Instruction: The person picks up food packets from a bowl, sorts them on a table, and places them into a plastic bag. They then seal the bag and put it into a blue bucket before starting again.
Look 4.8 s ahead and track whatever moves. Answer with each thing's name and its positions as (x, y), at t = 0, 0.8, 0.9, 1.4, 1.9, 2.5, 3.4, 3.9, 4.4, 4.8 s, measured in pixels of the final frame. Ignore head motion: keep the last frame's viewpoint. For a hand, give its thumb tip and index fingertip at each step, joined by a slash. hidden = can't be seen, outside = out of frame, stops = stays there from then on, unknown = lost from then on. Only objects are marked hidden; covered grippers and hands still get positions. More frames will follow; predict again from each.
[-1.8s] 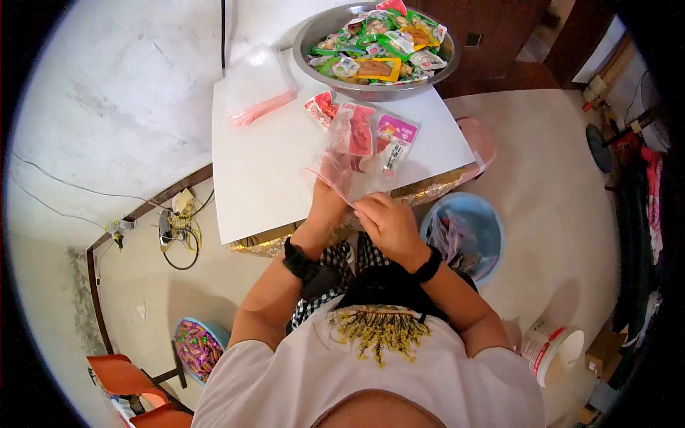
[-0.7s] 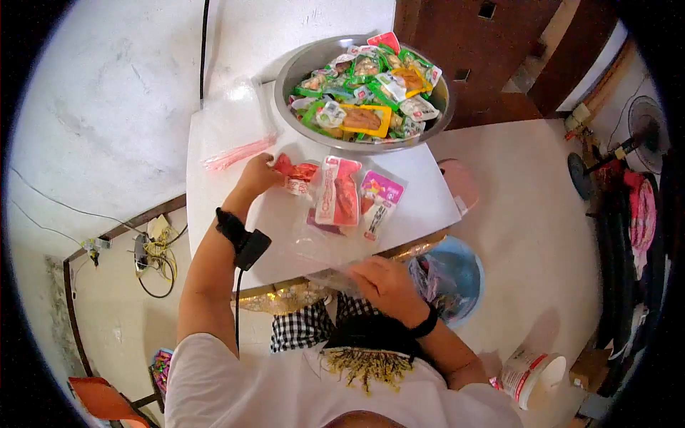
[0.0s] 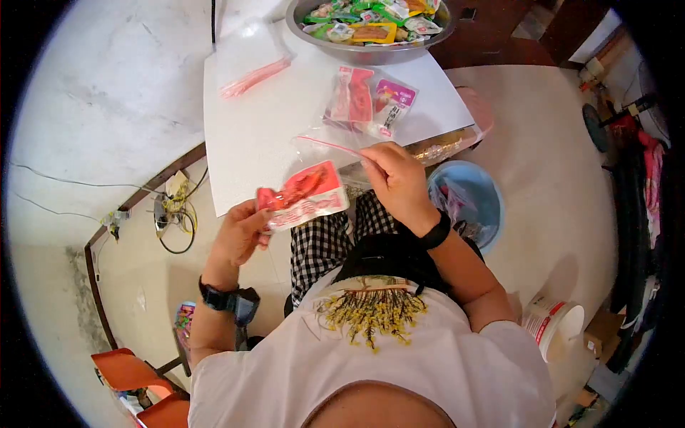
clear zip bag with snack packets: (353, 128) (367, 126) (365, 128) (359, 129) (362, 130) (356, 140) (356, 140) (356, 140) (354, 131) (355, 127)
red snack packet: (303, 196) (382, 100) stops
purple and white snack packet: hidden hidden hidden hidden hidden hidden outside (301, 77) (255, 188) (306, 223)
left hand: (267, 206)/(271, 208) (382, 139)/(385, 128) (383, 136)/(387, 130) (318, 200)/(320, 181) (308, 166)/(308, 139) (285, 167)/(270, 136) (286, 167)/(268, 139) (263, 144)/(279, 132) (250, 211)/(252, 206) (292, 238)/(297, 225)
right hand: (367, 163)/(365, 152) (375, 167)/(372, 157) (375, 167)/(372, 159) (370, 189)/(355, 177) (370, 194)/(349, 179) (384, 110)/(379, 95) outside (352, 85)/(323, 71) (356, 194)/(363, 171) (363, 185)/(367, 178)

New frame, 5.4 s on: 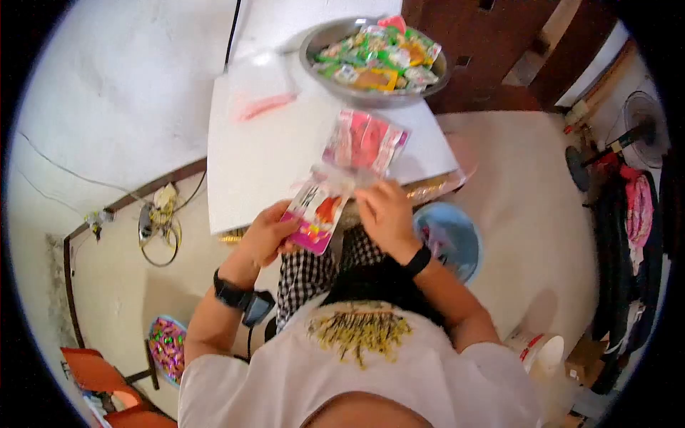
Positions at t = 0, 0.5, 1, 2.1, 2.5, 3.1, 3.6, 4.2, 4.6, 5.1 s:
clear zip bag with snack packets: (359, 158) (352, 160) (357, 157) (349, 167) (351, 178) (352, 172) (345, 165) stops
purple and white snack packet: (317, 210) (322, 216) (352, 153) (355, 136) stops
red and white snack packet: (392, 22) (392, 22) (392, 22) (392, 22) (391, 27) (395, 4) (343, 69) (307, 221) (316, 233) (325, 230)
left hand: (300, 222)/(307, 207) (305, 224)/(309, 208) (352, 162)/(354, 153) (321, 209)/(325, 192) (321, 211)/(318, 203) (320, 207)/(317, 199) (299, 207)/(301, 208) (284, 233)/(287, 225) (293, 248)/(297, 245) (301, 250)/(306, 247)
right hand: (363, 200)/(363, 195) (361, 195)/(362, 188) (356, 200)/(355, 193) (410, 40)/(411, 41) (401, 23)/(402, 25) outside (384, 87)/(368, 73) (347, 221)/(354, 191) (341, 210)/(340, 219) (342, 202)/(347, 212)

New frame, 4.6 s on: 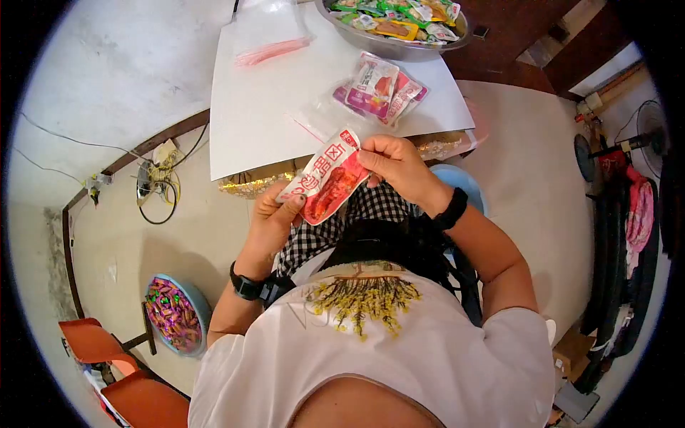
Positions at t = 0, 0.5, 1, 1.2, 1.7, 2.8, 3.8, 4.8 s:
clear zip bag with snack packets: (364, 107) (364, 107) (364, 107) (364, 107) (354, 109) (376, 94) (388, 96) (365, 107)
red and white snack packet: (327, 178) (339, 174) (340, 184) (336, 203) (297, 184) (371, 113) (393, 96) (393, 90)
left hand: (301, 194)/(306, 191) (310, 196)/(316, 193) (318, 199)/(322, 192) (314, 213)/(319, 200) (278, 193)/(284, 185) (353, 121)/(362, 113) (384, 102)/(383, 98) (300, 120)/(303, 108)
right hand: (357, 154)/(355, 164) (361, 144)/(364, 157) (367, 148)/(375, 156) (353, 172)/(365, 176) (346, 165)/(356, 152) (363, 148)/(361, 137) (369, 151)/(374, 150) (388, 159)/(389, 156)

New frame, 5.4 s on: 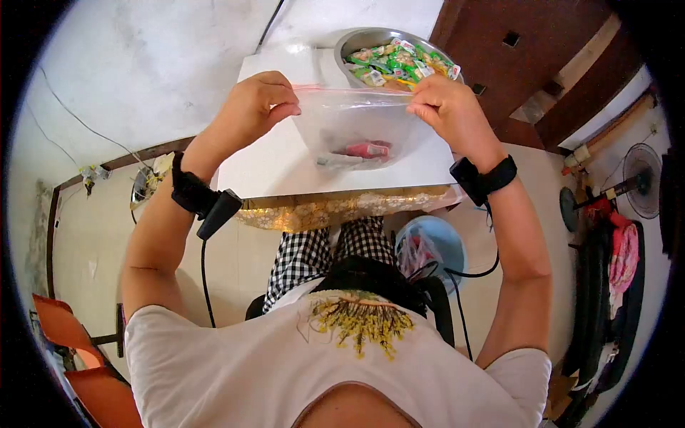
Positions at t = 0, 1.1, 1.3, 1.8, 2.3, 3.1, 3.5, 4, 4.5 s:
clear zip bag with snack packets: (353, 128) (346, 137) (348, 135) (347, 135) (346, 146) (342, 135) (336, 135) (350, 131) (348, 133)
left hand: (294, 110)/(291, 104) (286, 101)/(287, 98) (285, 94)/(285, 97) (286, 82)/(281, 72) (379, 102)/(373, 100) (295, 111)/(294, 104) (274, 110)/(274, 108) (287, 87)/(288, 91) (307, 80)/(307, 82)
right hand: (411, 111)/(422, 106) (402, 104)/(400, 97) (409, 96)/(405, 97) (405, 93)/(405, 93) (397, 94)/(393, 102) (397, 87)/(393, 94) (400, 86)/(394, 92) (422, 94)/(417, 98) (346, 91)/(352, 74)

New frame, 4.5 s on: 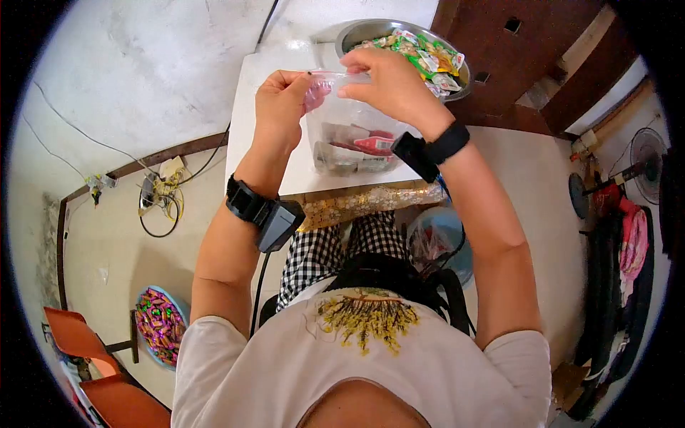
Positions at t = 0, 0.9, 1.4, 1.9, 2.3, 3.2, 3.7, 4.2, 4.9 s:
clear zip bag with snack packets: (353, 128) (497, 186) (485, 239) (451, 249) (458, 243) (443, 242) stops
red and white snack packet: (372, 143) (497, 197) hidden hidden hidden hidden hidden hidden hidden
empty clear zip bag: hidden hidden hidden hidden hidden hidden hidden (290, 53) (292, 74)
left hand: (307, 75)/(307, 77) (441, 103)/(451, 107) (403, 163)/(407, 149) (400, 170)/(404, 152) (398, 169)/(404, 150) (401, 174)/(401, 152) (298, 91)/(295, 82) (276, 71)/(274, 72) (294, 109)/(292, 110)
right hand: (349, 85)/(353, 66) (541, 172)/(549, 172) (509, 227)/(513, 231) (462, 256)/(463, 254) (478, 242)/(477, 239) (453, 233)/(457, 227) (462, 188)/(462, 180) (462, 192)/(463, 183) (356, 153)/(355, 141)

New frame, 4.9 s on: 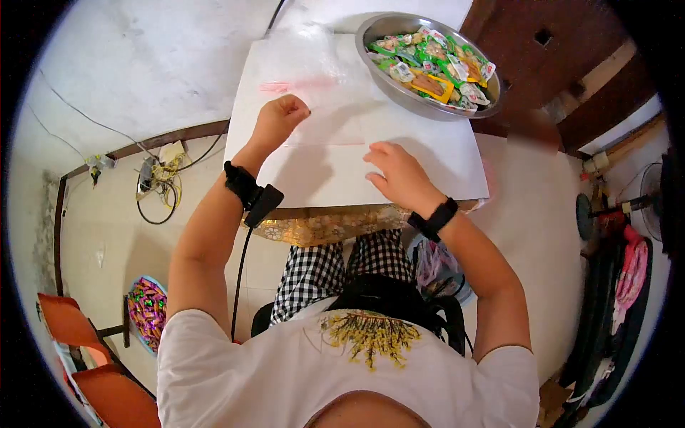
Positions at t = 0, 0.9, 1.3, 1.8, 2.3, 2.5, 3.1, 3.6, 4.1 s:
empty clear zip bag: (303, 70) (259, 146) (250, 143) (250, 145) (324, 141) (337, 138) (338, 135) (307, 132) (333, 153)
empty clear zip bag: (330, 116) (316, 55) (298, 35) (300, 53) stops
yellow snack packet: (424, 83) (424, 83) (424, 83) (424, 83) (424, 83) (424, 83) (424, 83) (416, 80) (407, 37)
left hand: (302, 111)/(300, 112) (266, 191)/(261, 188) (266, 187)/(261, 184) (267, 188)/(262, 183) (317, 183)/(316, 179) (322, 184)/(321, 180) (294, 167)/(298, 163) (279, 179)/(280, 170) (297, 185)/(301, 176)
right hand: (370, 171)/(371, 157) (336, 75)/(342, 74) (320, 47)/(323, 47) (317, 74)/(323, 65) (351, 183)/(349, 174) (358, 188)/(357, 185) (365, 187)/(360, 184) (420, 87)/(428, 83) (424, 55)/(421, 50)

